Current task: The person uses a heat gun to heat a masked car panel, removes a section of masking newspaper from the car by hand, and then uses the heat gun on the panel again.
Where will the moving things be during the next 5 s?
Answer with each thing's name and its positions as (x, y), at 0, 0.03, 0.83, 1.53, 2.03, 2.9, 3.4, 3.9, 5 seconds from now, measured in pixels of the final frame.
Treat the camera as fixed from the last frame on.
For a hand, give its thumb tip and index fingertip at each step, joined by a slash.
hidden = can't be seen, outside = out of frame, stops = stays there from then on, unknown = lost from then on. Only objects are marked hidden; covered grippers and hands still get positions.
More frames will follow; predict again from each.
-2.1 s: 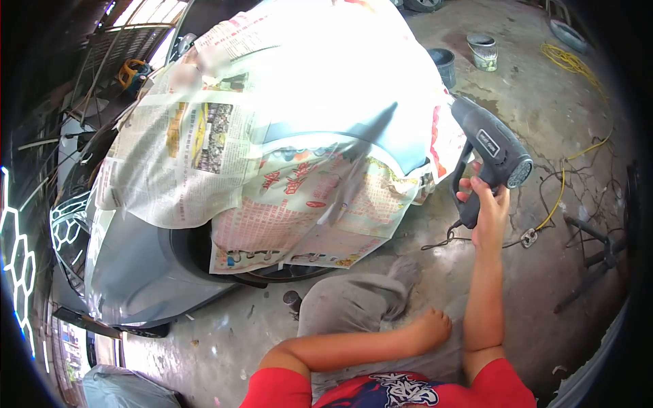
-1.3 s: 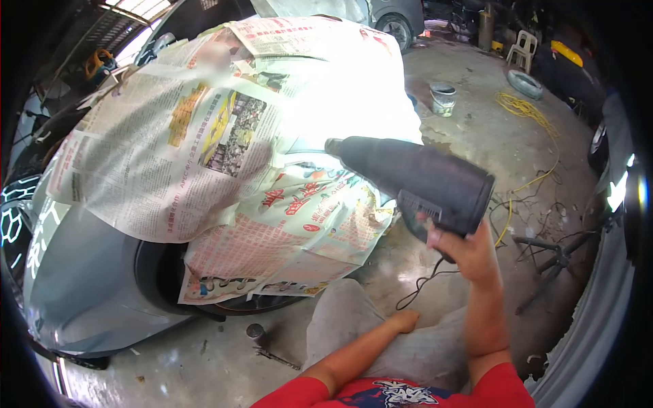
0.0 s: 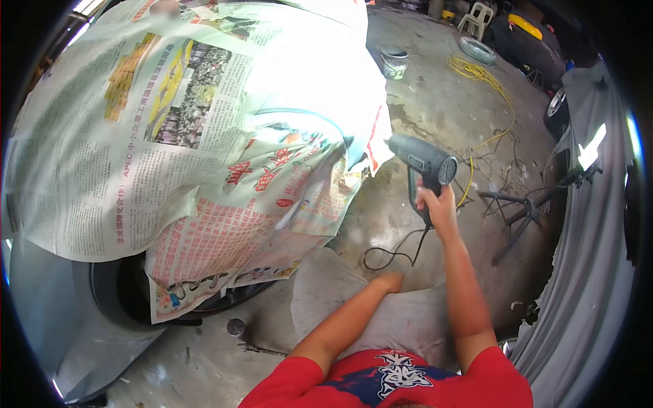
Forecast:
black heat gun: (424, 161) (427, 159) (454, 73) (463, 64) (472, 63) (456, 136) (376, 219) (398, 198) (415, 170)
right hand: (422, 189)/(422, 180) (423, 184)/(424, 177) (451, 90)/(450, 89) (465, 83)/(459, 81) (487, 111)/(471, 97) (451, 165)/(448, 158) (396, 262)/(401, 226) (404, 236)/(408, 216) (416, 217)/(413, 198)

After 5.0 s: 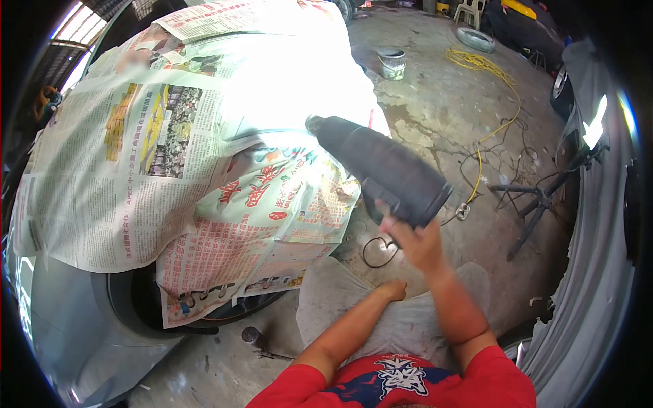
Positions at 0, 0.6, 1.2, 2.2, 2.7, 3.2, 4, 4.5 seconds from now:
black heat gun: (386, 173) (418, 148) (429, 64) (415, 150) (427, 174) (437, 169) (444, 112) (440, 78)
left hand: (400, 291)/(404, 287) (399, 290)/(401, 290) (398, 287)/(397, 287) (401, 293)/(397, 289) (400, 298)/(396, 291) (402, 301)/(399, 294) (457, 279)/(461, 263) (459, 275)/(460, 264)
right hand: (390, 222)/(387, 202) (422, 163)/(420, 163) (430, 77)/(428, 81) (422, 186)/(415, 172) (428, 196)/(425, 192) (435, 187)/(431, 185) (447, 123)/(438, 124) (439, 89)/(434, 91)

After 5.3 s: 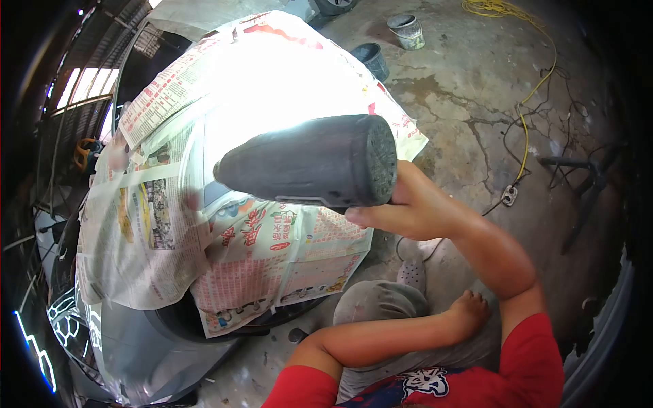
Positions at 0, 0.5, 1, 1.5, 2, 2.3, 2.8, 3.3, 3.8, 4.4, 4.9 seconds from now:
black heat gun: (314, 163) (426, 123) (293, 267) (380, 223) (409, 179) (400, 123) (395, 37) (380, 28) (311, 55) (349, 122) (420, 146)
left hand: (476, 319)/(477, 312) (469, 324)/(468, 316) (479, 353)/(485, 346) (462, 349)/(462, 343) (461, 340)/(459, 339) (475, 306)/(476, 302) (477, 303)/(480, 296) (479, 302)/(480, 296) (480, 306)/(478, 301) (480, 313)/(477, 310) (468, 347)/(467, 340)
right hand: (354, 204)/(340, 174) (426, 163)/(422, 153) (346, 284)/(319, 241) (403, 253)/(400, 217) (419, 215)/(421, 196) (420, 158)/(417, 144) (407, 57)/(409, 57) (396, 49)/(395, 50) (350, 94)/(343, 93) (380, 170)/(368, 151) (426, 184)/(422, 175)

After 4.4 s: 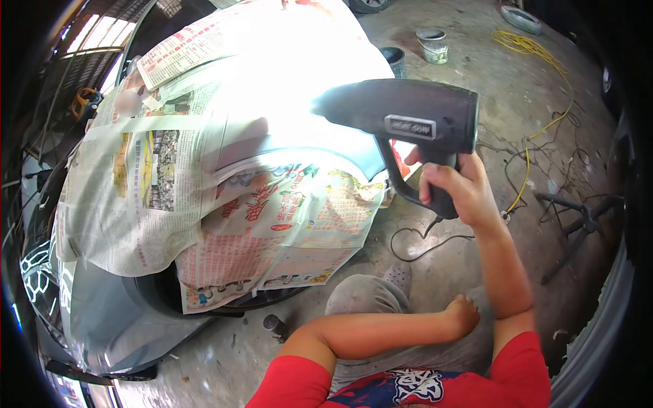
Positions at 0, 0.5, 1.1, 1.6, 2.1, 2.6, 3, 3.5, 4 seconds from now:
black heat gun: (408, 115) (450, 155) (330, 253) (402, 216) (408, 183) (368, 171) (448, 61) (453, 83) (531, 198)
left hand: (467, 323)/(464, 320) (452, 354)/(451, 348) (450, 369)/(452, 354) (444, 365)/(445, 355) (452, 348)/(451, 343) (456, 342)/(456, 336) (458, 340)/(456, 337) (458, 336)/(456, 331) (460, 333)/(460, 330)
right hand: (430, 168)/(418, 148) (449, 191)/(445, 183) (366, 281)/(359, 237) (415, 248)/(421, 222) (418, 224)/(424, 196) (395, 218)/(390, 180) (457, 88)/(453, 89) (465, 115)/(461, 112) (526, 228)/(525, 218)

